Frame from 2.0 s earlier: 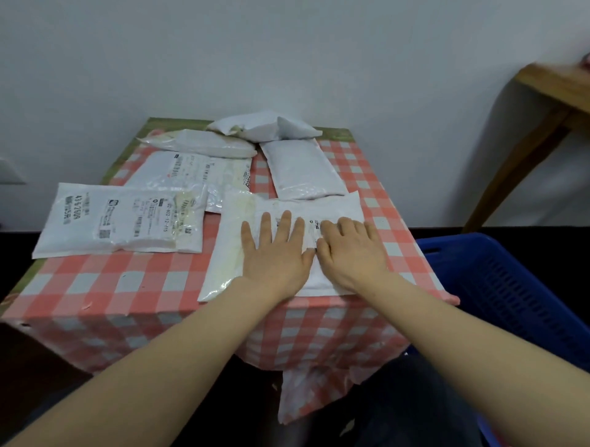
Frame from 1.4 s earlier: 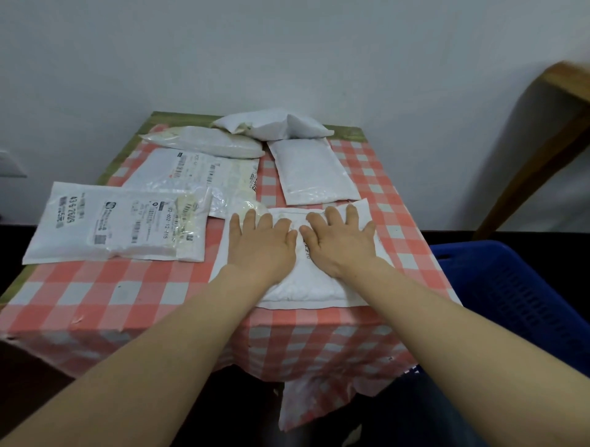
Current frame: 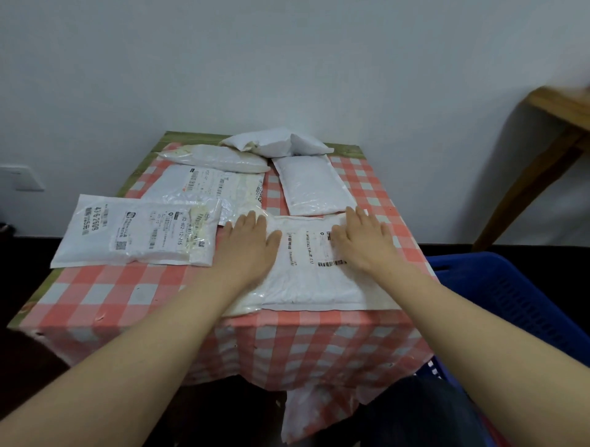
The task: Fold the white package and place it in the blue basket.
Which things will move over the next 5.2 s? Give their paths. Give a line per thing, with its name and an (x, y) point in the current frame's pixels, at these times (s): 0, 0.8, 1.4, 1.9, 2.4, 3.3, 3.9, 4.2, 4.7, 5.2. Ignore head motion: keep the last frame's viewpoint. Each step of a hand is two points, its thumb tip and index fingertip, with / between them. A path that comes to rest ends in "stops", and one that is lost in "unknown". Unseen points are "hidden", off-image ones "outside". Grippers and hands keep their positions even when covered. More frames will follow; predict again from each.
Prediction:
white mailer with yellow-marked label: (302, 262) (301, 265) (303, 261) (302, 258) (304, 261) (544, 325) (538, 421) (547, 437) (536, 446) (492, 411)
left hand: (274, 229)/(260, 211) (275, 243)/(249, 218) (299, 268)/(296, 239) (301, 268)/(298, 240) (269, 252)/(244, 237) (533, 285)/(521, 250) (544, 354)/(537, 336) (539, 367)/(534, 353) (533, 373)/(527, 359) (559, 353)/(552, 334)
right hand: (336, 226)/(349, 207) (345, 238)/(362, 219) (317, 266)/(318, 240) (317, 267)/(318, 241) (349, 260)/(368, 239) outside (573, 445)/outside outside outside (587, 411)/(588, 415)

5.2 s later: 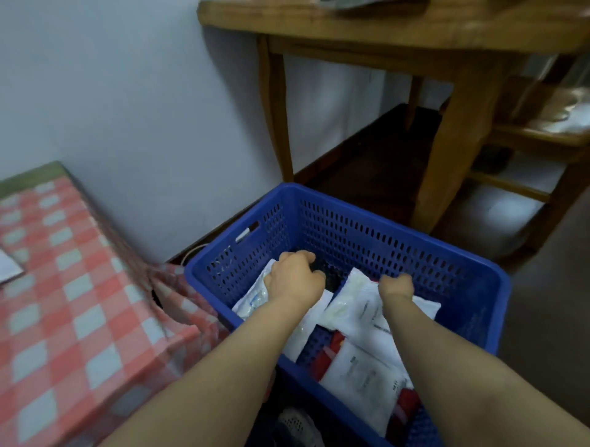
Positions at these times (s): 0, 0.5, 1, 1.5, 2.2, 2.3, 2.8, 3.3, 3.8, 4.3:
puffy white mailer with yellowish seal strip: outside outside outside outside outside outside outside outside (7, 377) outside
left hand: (316, 269)/(312, 250) (92, 262)/(102, 214) outside outside outside outside outside outside outside outside
right hand: (384, 279)/(388, 279) (212, 207)/(217, 198) outside outside outside outside outside (8, 353)/outside outside outside

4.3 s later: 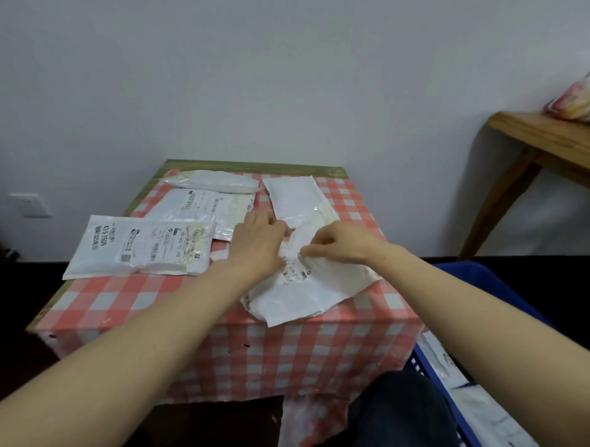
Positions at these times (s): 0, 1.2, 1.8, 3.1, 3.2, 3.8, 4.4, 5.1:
left hand: (282, 255)/(288, 228) (291, 288)/(284, 258) (281, 282)/(289, 256) (293, 277)/(285, 254) (296, 272)/(295, 257) (299, 251)/(293, 251) (302, 259)/(301, 238) (295, 269)/(293, 244)
right hand: (305, 255)/(314, 253) (312, 287)/(306, 258) (316, 283)/(316, 255) (315, 265)/(311, 249) (311, 260)/(307, 258) (317, 248)/(319, 242) (309, 257)/(310, 238) (301, 268)/(301, 246)

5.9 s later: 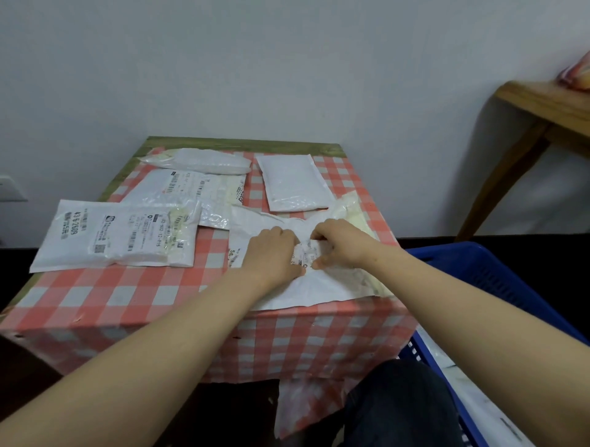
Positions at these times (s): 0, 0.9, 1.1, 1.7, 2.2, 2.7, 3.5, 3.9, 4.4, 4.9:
puffy white mailer with yellowish seal strip: (309, 253) (307, 259) (310, 256) (311, 256) (309, 257) (309, 258) (309, 257) (310, 263) (311, 263) (299, 241)
left hand: (304, 264)/(297, 238) (275, 276)/(268, 247) (276, 273)/(270, 257) (274, 278)/(265, 268) (303, 279)/(300, 262) (327, 274)/(328, 258) (323, 275)/(325, 266) (313, 260)/(297, 247) (309, 249)/(297, 197) (263, 231)/(276, 195)
right hand: (311, 266)/(312, 240) (280, 279)/(282, 254) (280, 274)/(283, 259) (271, 277)/(276, 265) (306, 281)/(307, 265) (342, 276)/(343, 251) (341, 280)/(334, 269) (337, 252)/(332, 208) (355, 230)/(365, 226) (312, 253)/(316, 262)

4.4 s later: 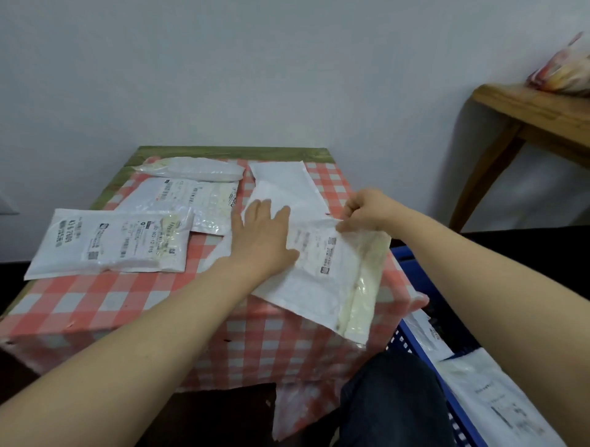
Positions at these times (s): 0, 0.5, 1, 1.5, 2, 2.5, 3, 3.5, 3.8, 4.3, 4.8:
puffy white mailer with yellowish seal strip: (300, 261) (287, 240) (282, 248) (280, 250) (286, 248) (284, 250) (282, 258) (283, 261) stops
left hand: (298, 247)/(284, 199) (252, 232)/(264, 197) (288, 278)/(274, 254) (278, 287)/(264, 264) (291, 252)/(282, 232) (307, 262)/(294, 252) (282, 243)/(276, 238) (268, 241)/(258, 219) (267, 242)/(258, 222) (268, 243)/(259, 223) (299, 223)/(298, 206)
right hand: (341, 228)/(349, 224) (299, 250)/(304, 259) (300, 269)/(290, 250) (281, 279)/(271, 254) (318, 248)/(304, 228) (317, 251)/(306, 245) (305, 234)/(305, 237) (272, 235)/(266, 219) (273, 236)/(266, 223) (272, 238)/(266, 224) (307, 219)/(308, 206)

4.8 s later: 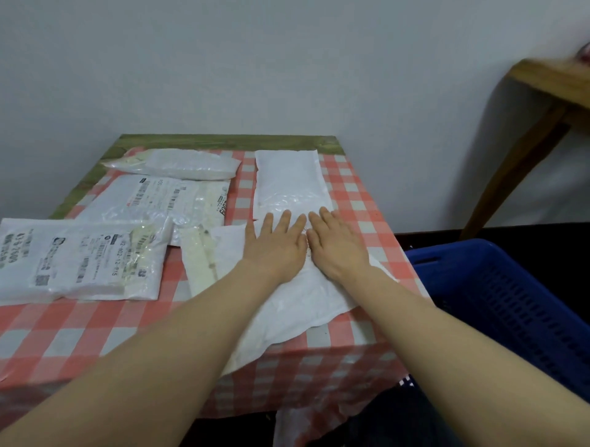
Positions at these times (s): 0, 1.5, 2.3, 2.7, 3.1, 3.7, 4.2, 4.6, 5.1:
left hand: (302, 231)/(301, 210) (304, 270)/(299, 240) (221, 253)/(212, 226) (222, 253)/(212, 228) (236, 238)/(214, 219) (239, 245)/(216, 225) (257, 256)/(242, 226) (271, 294)/(260, 258) (270, 294)/(260, 259)
right hand: (311, 227)/(313, 209) (324, 269)/(335, 238) (240, 291)/(257, 256) (237, 297)/(256, 253) (291, 226)/(293, 203) (286, 235)/(296, 214) (291, 244)/(299, 214) (288, 272)/(298, 244) (287, 271)/(298, 244)

